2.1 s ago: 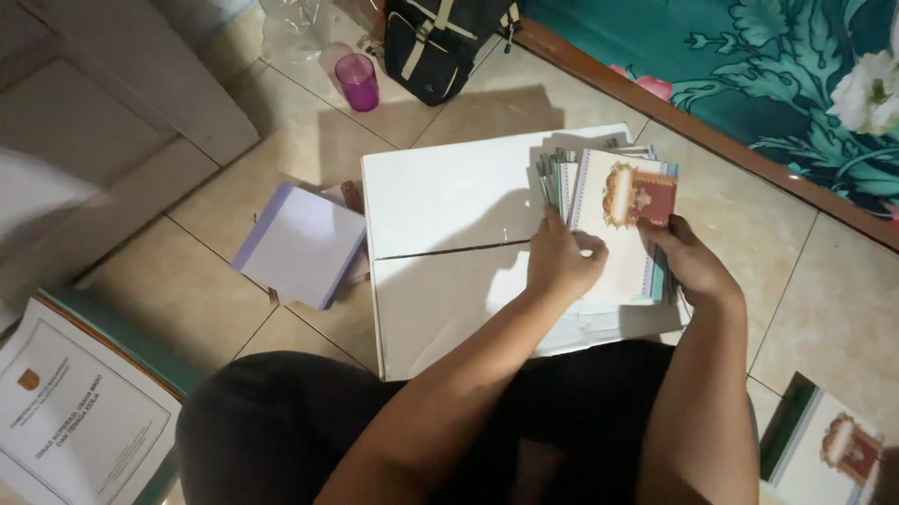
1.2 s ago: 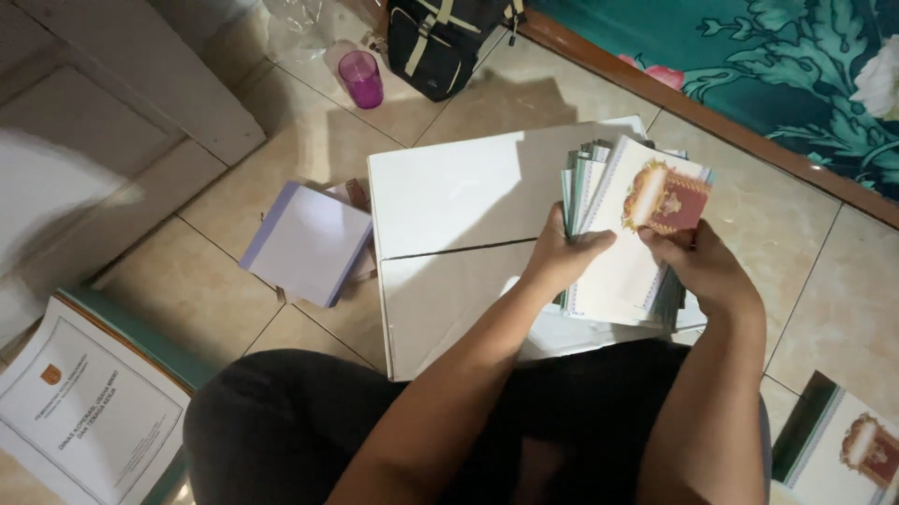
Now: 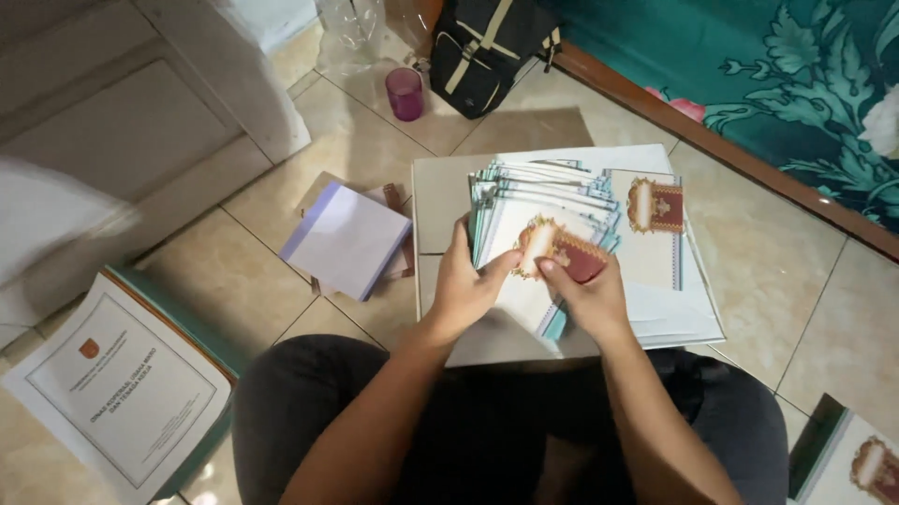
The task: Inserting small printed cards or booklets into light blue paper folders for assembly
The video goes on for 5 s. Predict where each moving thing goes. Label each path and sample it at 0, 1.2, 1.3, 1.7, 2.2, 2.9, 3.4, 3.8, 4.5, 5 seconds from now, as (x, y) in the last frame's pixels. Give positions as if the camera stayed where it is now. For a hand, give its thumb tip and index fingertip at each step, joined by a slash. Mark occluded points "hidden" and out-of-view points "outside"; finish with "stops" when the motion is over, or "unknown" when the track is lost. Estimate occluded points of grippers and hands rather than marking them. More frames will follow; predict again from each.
stack of cream, maroon and light blue printed cards: (544, 250) (514, 273) (494, 275) (517, 270) (535, 261) (511, 227) (533, 221) (541, 254) (531, 262) (534, 256)
single cream card with maroon ornament: (646, 229) (596, 250) (540, 265) (531, 268) hidden hidden hidden hidden hidden hidden
left hand: (525, 256)/(484, 209) (504, 254)/(496, 251) (506, 246)/(480, 245) (526, 249)/(482, 232) (516, 302)/(467, 192) (489, 227)/(468, 213) (488, 245)/(461, 207) (500, 290)/(475, 224) (520, 311)/(482, 221) (511, 311)/(482, 221)
right hand: (536, 272)/(553, 251) (614, 256)/(614, 238) (551, 267)/(570, 246) (530, 268)/(561, 243) (540, 309)/(545, 286) (542, 269)/(594, 213) (595, 254)/(597, 251) (570, 292)/(579, 258) (522, 300)/(548, 230) (556, 283)/(574, 239)

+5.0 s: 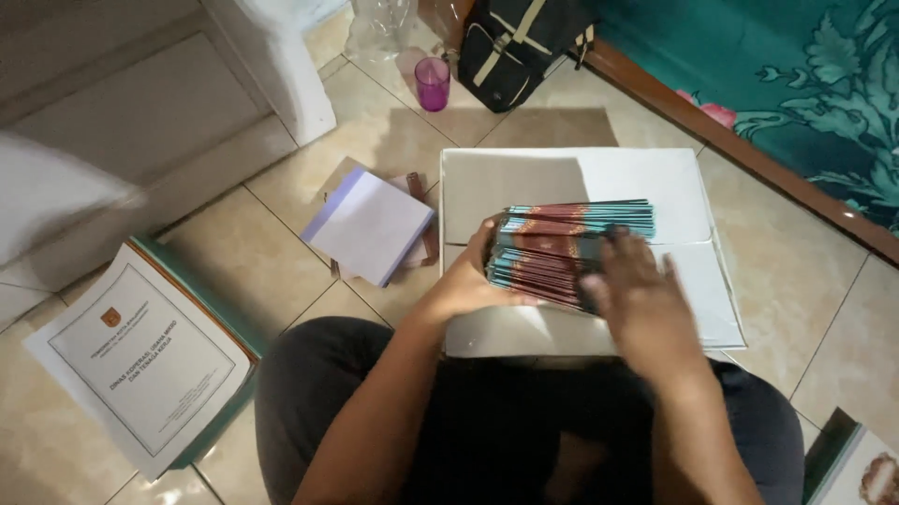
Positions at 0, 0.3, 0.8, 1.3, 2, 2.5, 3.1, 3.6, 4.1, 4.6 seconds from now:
stack of cream, maroon and light blue printed cards: (567, 252) (572, 259) (572, 256) (570, 254) (569, 251) (572, 250) (561, 244) (568, 259) (584, 265) (582, 260)
left hand: (541, 306)/(517, 213) (539, 307)/(520, 215) (532, 304)/(517, 215) (538, 301)/(515, 213) (539, 302)/(514, 213) (537, 309)/(519, 220) (534, 294)/(515, 222) (528, 297)/(515, 222) (535, 294)/(507, 211) (533, 284)/(520, 230)
right hand: (588, 282)/(609, 239) (620, 277)/(641, 248) (627, 289)/(628, 259) (589, 292)/(587, 256) (583, 295)/(590, 269) (512, 279)/(497, 258) (564, 267)/(570, 250) (491, 289)/(521, 217) (516, 310)/(527, 224) (625, 304)/(639, 242)

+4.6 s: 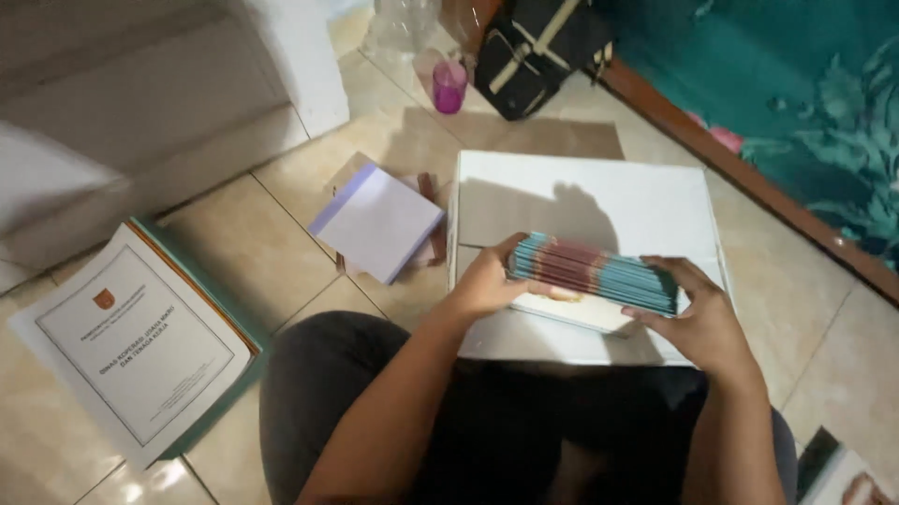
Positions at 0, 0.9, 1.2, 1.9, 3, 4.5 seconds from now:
stack of cream, maroon and light blue printed cards: (593, 278) (592, 277) (590, 282) (598, 291) (590, 276) (584, 294)
left hand: (545, 298)/(533, 246) (549, 299)/(531, 235) (549, 305)/(530, 245) (547, 319)/(535, 256) (555, 318)/(532, 222) (562, 285)/(541, 254)
right hand: (632, 322)/(647, 263) (596, 307)/(600, 317) (646, 328)/(665, 282) (517, 336)/(559, 246) (614, 316)/(641, 258) (617, 296)/(636, 279)

